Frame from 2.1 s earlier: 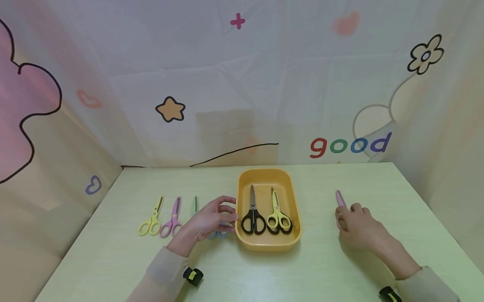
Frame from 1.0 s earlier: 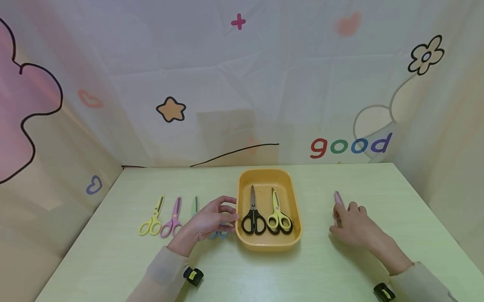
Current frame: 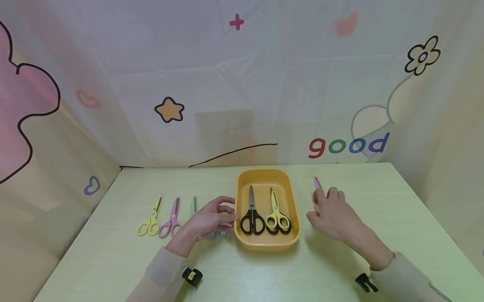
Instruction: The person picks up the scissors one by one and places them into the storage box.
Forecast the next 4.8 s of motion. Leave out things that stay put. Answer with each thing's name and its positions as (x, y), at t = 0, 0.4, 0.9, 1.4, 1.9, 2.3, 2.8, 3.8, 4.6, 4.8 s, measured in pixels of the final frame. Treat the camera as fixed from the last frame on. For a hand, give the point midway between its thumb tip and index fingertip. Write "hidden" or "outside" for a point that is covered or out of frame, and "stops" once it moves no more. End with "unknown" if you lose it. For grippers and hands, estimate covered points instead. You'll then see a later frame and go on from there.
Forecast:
pink scissors: (320, 193) (308, 190) (286, 191) (277, 197) (276, 205) (277, 207) (277, 206) (277, 212) stops
right hand: (311, 205) (300, 203) (280, 209) (271, 214) (270, 219) (270, 218) (270, 214) (292, 189) (292, 200) (293, 200)

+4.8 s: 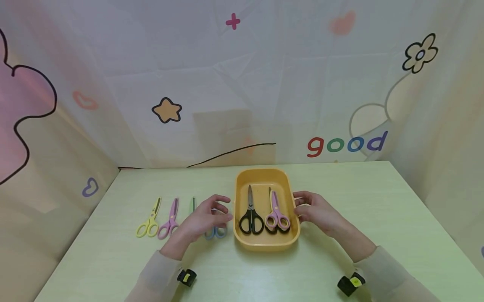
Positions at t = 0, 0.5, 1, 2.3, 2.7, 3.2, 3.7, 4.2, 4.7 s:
blue scissors: (216, 226) (216, 226) (216, 217) (213, 206) (214, 200) (233, 195) (253, 199) (255, 204) (254, 208)
left hand: (234, 206) (228, 218) (228, 225) (228, 217) (228, 211) (245, 208) (262, 213) (264, 218) (264, 218)

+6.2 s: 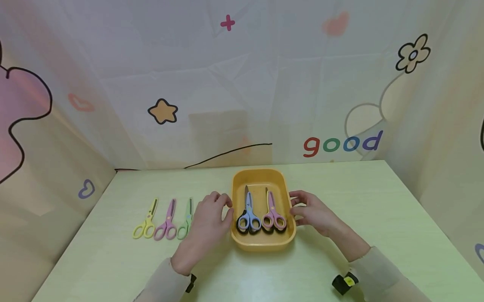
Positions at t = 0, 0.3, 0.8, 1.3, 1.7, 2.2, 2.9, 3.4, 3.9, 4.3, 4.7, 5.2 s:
green scissors: (188, 221) (188, 221) (189, 217) (190, 216) (195, 215) (195, 215) (197, 214) (201, 208) (211, 201) (221, 197) (236, 195) (248, 201)
left hand: (235, 205) (221, 214) (206, 221) (205, 221) (210, 219) (210, 219) (211, 219) (215, 213) (224, 209) (234, 206) (247, 205) (261, 211)

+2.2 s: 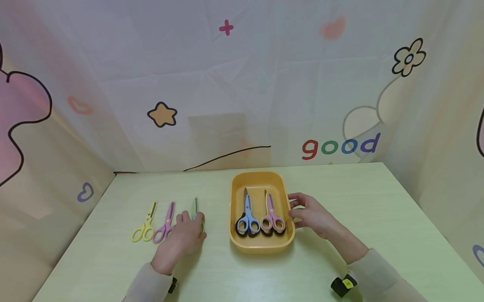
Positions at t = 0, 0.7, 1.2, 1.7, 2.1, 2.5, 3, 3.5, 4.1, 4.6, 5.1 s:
green scissors: (194, 217) (196, 217) (200, 211) (210, 203) (220, 199) (235, 197) (247, 203) (248, 209) (247, 209) (246, 214) (246, 214)
left hand: (209, 221) (210, 222) (214, 215) (223, 211) (233, 208) (246, 208) (260, 213) (262, 215) (257, 217) (258, 213) (247, 214)

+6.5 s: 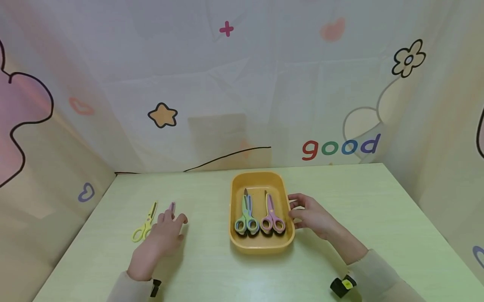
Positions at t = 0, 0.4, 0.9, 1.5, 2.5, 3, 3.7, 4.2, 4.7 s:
pink scissors: (169, 216) (169, 218) (174, 217) (181, 216) (181, 216) (185, 213) (195, 205) (213, 199) (232, 199)
left hand: (192, 224) (186, 225) (192, 228) (199, 223) (198, 225) (202, 221) (211, 214) (228, 211) (245, 212)

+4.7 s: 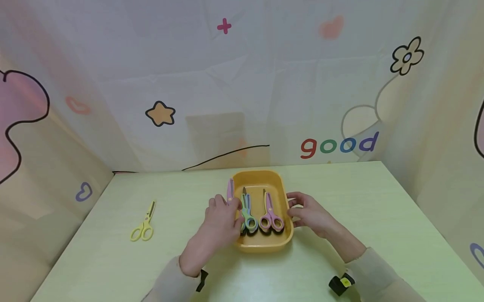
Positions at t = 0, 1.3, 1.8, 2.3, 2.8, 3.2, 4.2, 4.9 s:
pink scissors: (230, 198) (245, 206) stops
left hand: (244, 211) (256, 219) (257, 215) (258, 215) (247, 212) (232, 209) (201, 221) (174, 221)

